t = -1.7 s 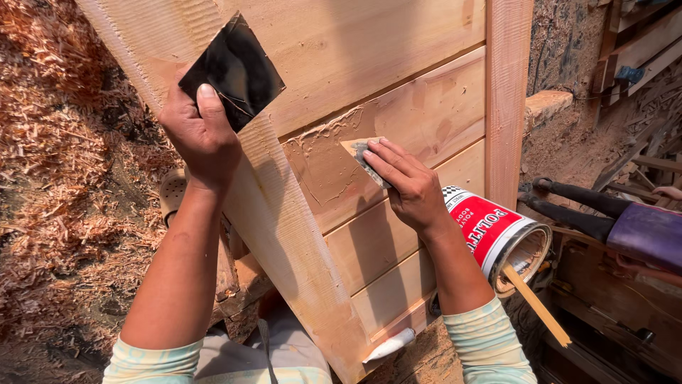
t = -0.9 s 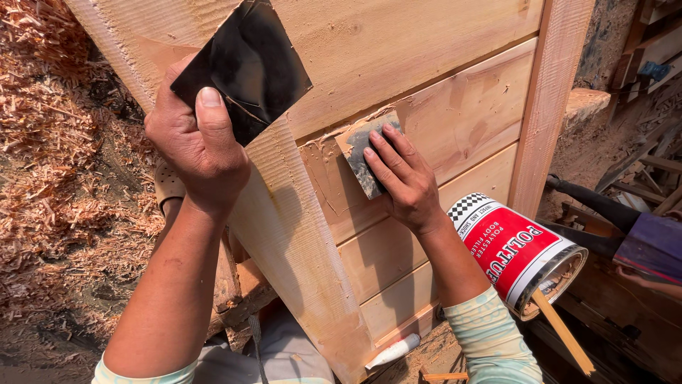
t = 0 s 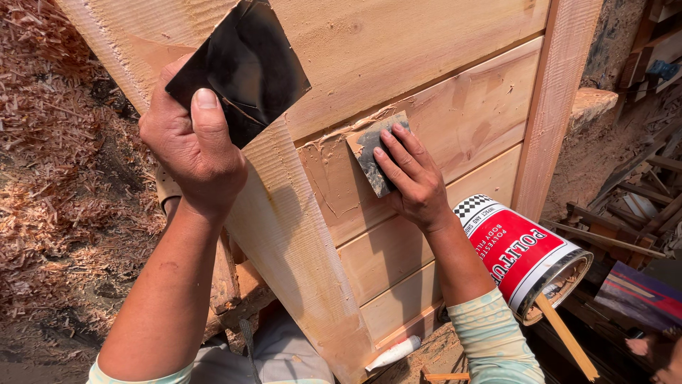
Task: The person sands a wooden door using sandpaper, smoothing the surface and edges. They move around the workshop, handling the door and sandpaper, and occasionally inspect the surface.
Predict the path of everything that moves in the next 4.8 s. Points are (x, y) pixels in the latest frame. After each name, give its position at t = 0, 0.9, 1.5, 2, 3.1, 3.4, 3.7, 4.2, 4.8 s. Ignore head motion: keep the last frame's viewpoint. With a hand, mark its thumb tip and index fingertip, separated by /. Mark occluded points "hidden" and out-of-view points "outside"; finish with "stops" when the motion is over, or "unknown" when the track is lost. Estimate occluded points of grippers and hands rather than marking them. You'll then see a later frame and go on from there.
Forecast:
grey filler-stained metal scraper: (379, 151) (396, 161) (376, 158) (365, 185) (351, 162) (350, 170) (352, 188) (368, 235) (383, 138)
right hand: (386, 175)/(377, 149) (411, 185)/(393, 151) (390, 183)/(371, 146) (381, 211)/(361, 178) (370, 188)/(347, 153) (369, 196)/(344, 165) (371, 210)/(347, 182) (383, 257)/(365, 230) (399, 158)/(382, 133)

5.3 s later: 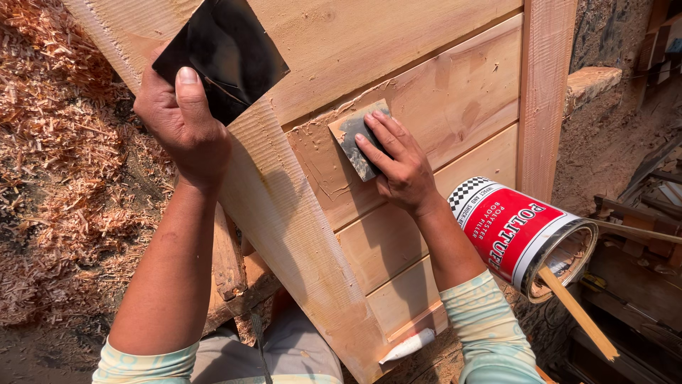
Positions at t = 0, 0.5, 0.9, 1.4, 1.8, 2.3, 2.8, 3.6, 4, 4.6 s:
dark glossy square metal scraper: (222, 59) (221, 57) (217, 56) (215, 58) (213, 59) (211, 60) (212, 59) (206, 58) stops
grey filler-stained metal scraper: (362, 139) (364, 179) (374, 213) (334, 175) (352, 211) (364, 177) (341, 171) (374, 173) (365, 163) (380, 209)
left hand: (187, 72)/(201, 55) (185, 71)/(197, 52) (180, 71)/(194, 50) (178, 68)/(195, 52) (176, 68)/(192, 52) (172, 67)/(188, 61) (171, 65)/(188, 57) (166, 65)/(183, 64) stops
right hand: (382, 159)/(359, 136) (381, 199)/(361, 177) (390, 233)/(369, 210) (350, 197)/(330, 174) (368, 232)/(349, 212) (381, 202)/(363, 175) (360, 196)/(339, 169) (391, 195)/(374, 171) (381, 183)/(364, 162) (401, 230)/(381, 206)

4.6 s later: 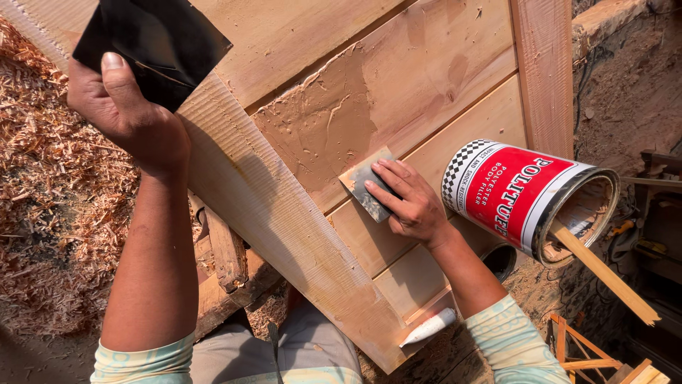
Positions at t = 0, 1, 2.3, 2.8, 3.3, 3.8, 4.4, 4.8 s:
dark glossy square metal scraper: (152, 46) (159, 48) outside outside outside outside outside outside
grey filler-stained metal scraper: (371, 183) (349, 163) outside outside outside outside outside outside
left hand: (113, 59)/(134, 55) (118, 62)/(136, 45) outside/(324, 381) outside outside outside outside outside
right hand: (396, 203)/(370, 180) (370, 187)/(343, 158) outside outside outside outside outside outside

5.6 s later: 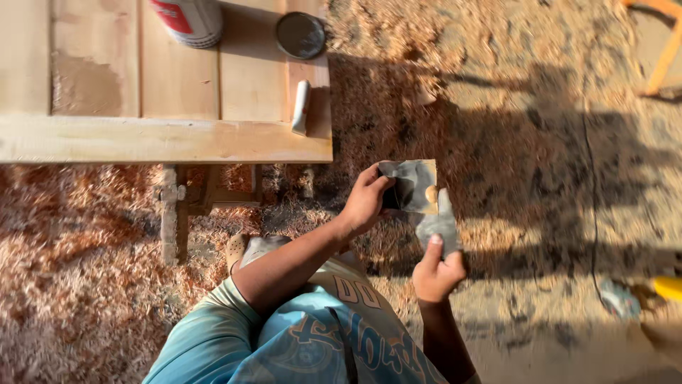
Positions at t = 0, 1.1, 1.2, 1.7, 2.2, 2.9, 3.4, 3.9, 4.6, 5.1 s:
dark glossy square metal scraper: (408, 186) (283, 120) (290, 123) (304, 132) (422, 103) (589, 107) outside outside outside outside
grey filler-stained metal scraper: (439, 225) (350, 103) (348, 96) (388, 92) (511, 116) (640, 153) outside outside outside outside
left hand: (391, 174)/(400, 165) (272, 133)/(276, 130) (277, 129)/(280, 126) (291, 140)/(293, 135) (407, 92)/(416, 94) (580, 101)/(579, 105) outside outside outside outside
right hand: (435, 235)/(436, 233) (360, 104)/(363, 102) (355, 93)/(356, 93) (397, 90)/(397, 90) (519, 117)/(515, 119) (645, 157)/(632, 169) outside outside outside outside

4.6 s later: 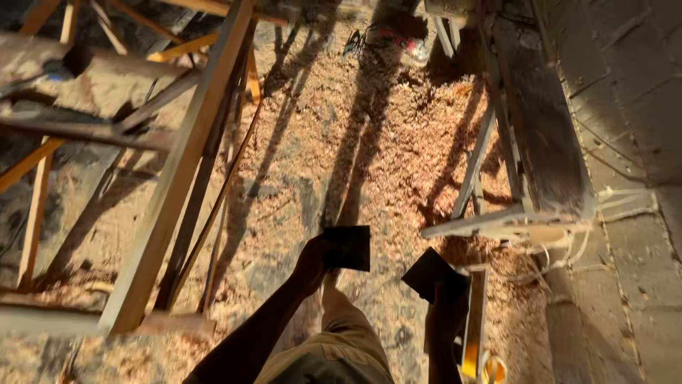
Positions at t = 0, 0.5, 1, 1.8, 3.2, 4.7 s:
dark glossy square metal scraper: (346, 247) (342, 75) outside outside outside outside
grey filler-stained metal scraper: (433, 276) (406, 56) outside outside outside hidden
left hand: (331, 240)/(337, 244) (330, 74)/(333, 79) outside outside outside outside
right hand: (438, 284)/(458, 281) (414, 56)/(414, 58) outside outside outside outside

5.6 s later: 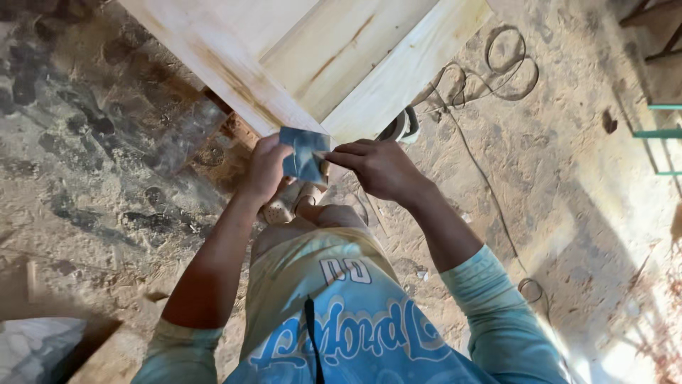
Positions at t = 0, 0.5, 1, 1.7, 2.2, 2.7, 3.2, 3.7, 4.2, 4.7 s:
dark glossy square metal scraper: (305, 155) (273, 110) (262, 137) (284, 140) (276, 146) (266, 141) (263, 144) (292, 133) (299, 142) (385, 181)
grey filler-stained metal scraper: (323, 156) (332, 135) (333, 142) (337, 165) (300, 165) (296, 148) (330, 156) (371, 165) (380, 188) (439, 195)
left hand: (291, 148)/(304, 147) (254, 108)/(260, 105) (245, 132)/(251, 131) (268, 131)/(275, 135) (261, 133)/(267, 137) (250, 132)/(255, 135) (252, 130)/(259, 132) (273, 129)/(278, 131) (284, 135)/(294, 131) (369, 182)/(375, 176)
right hand: (353, 167)/(325, 158) (342, 145)/(331, 132) (334, 155)/(329, 137) (338, 180)/(336, 158) (311, 172)/(308, 156) (310, 165)/(305, 149) (333, 160)/(332, 148) (368, 172)/(373, 160) (381, 190)/(383, 184) (437, 204)/(440, 189)

